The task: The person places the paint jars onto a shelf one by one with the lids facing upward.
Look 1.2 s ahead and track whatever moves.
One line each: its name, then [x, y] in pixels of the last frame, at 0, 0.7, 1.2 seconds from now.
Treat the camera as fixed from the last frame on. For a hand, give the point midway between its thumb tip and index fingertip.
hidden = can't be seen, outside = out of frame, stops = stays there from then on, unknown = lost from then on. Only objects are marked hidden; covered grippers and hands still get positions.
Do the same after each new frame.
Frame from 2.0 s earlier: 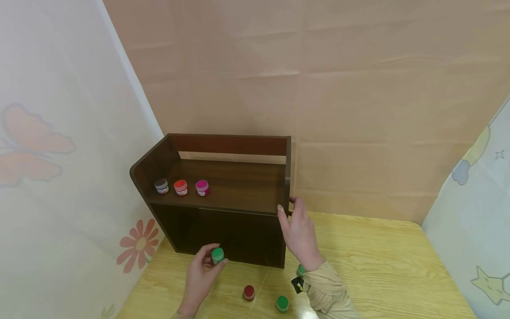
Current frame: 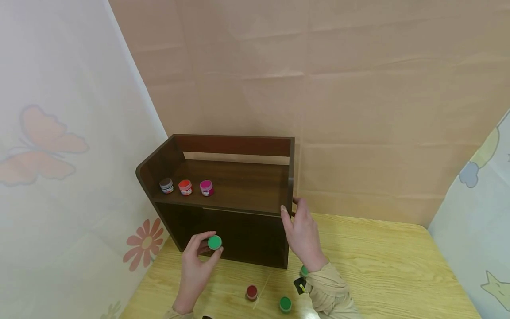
light green paint jar: [215, 243] [213, 215] [224, 199]
left hand: [221, 245] [218, 218] [230, 200]

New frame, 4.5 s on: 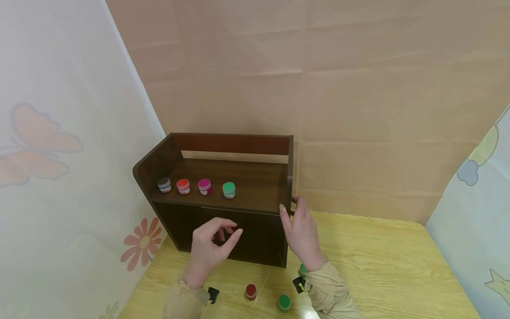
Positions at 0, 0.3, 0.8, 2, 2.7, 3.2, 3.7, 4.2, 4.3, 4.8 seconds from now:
dark red paint jar: [251, 292] [251, 292] [251, 292] [250, 290] [252, 282] [254, 271] [253, 262] [249, 250] [249, 248] [246, 236]
left hand: [241, 232] [249, 249] [252, 273] [259, 300] [260, 289] [261, 276] [266, 264] [263, 255] [262, 252] [256, 239]

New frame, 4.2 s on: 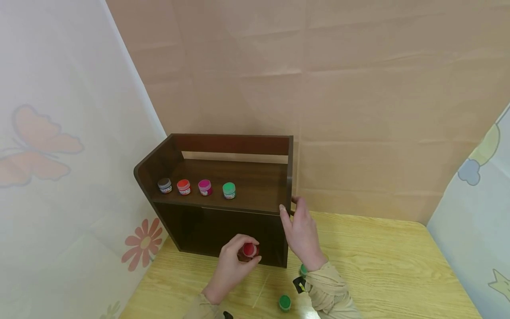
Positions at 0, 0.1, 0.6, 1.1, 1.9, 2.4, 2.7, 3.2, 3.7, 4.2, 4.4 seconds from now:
dark red paint jar: [249, 250] [249, 248] [246, 236] [246, 224] [249, 200] [254, 191] [256, 192] stops
left hand: [263, 255] [262, 253] [256, 239] [256, 226] [259, 202] [264, 193] [264, 195] [266, 194] [263, 196] [263, 212] [260, 222]

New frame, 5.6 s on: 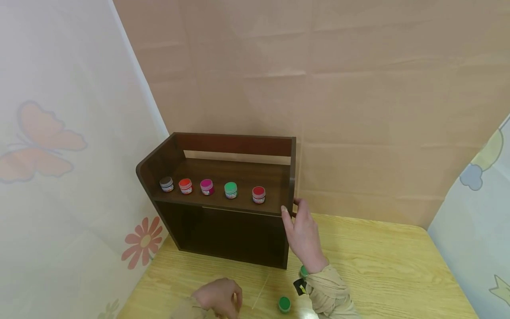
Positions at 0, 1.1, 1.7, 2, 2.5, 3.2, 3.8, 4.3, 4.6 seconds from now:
brown paint jar: hidden hidden [243, 294] [243, 274] [238, 264] [224, 253] [208, 246] [198, 237] [194, 236]

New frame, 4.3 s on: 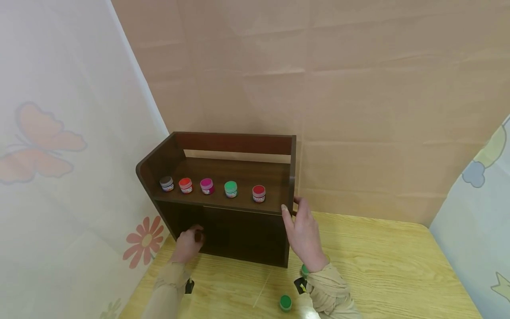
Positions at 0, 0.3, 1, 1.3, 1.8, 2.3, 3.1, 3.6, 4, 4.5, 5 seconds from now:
left hand: [205, 239] [199, 236] [192, 239] [194, 238] [194, 238] [200, 222] [230, 220] [242, 238] [258, 256] [280, 285] [291, 303]

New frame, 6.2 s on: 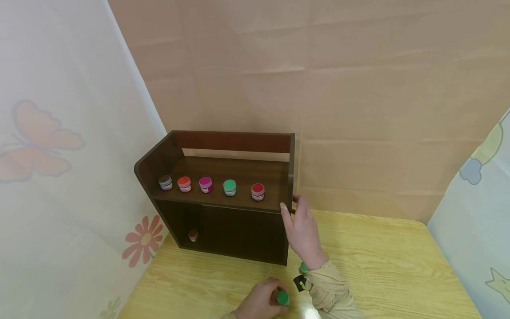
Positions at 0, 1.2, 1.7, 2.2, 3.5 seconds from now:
dark green paint jar: [283, 299] [268, 283] [259, 272] [250, 266] [208, 240]
left hand: [292, 307] [279, 288] [269, 274] [258, 270] [215, 241]

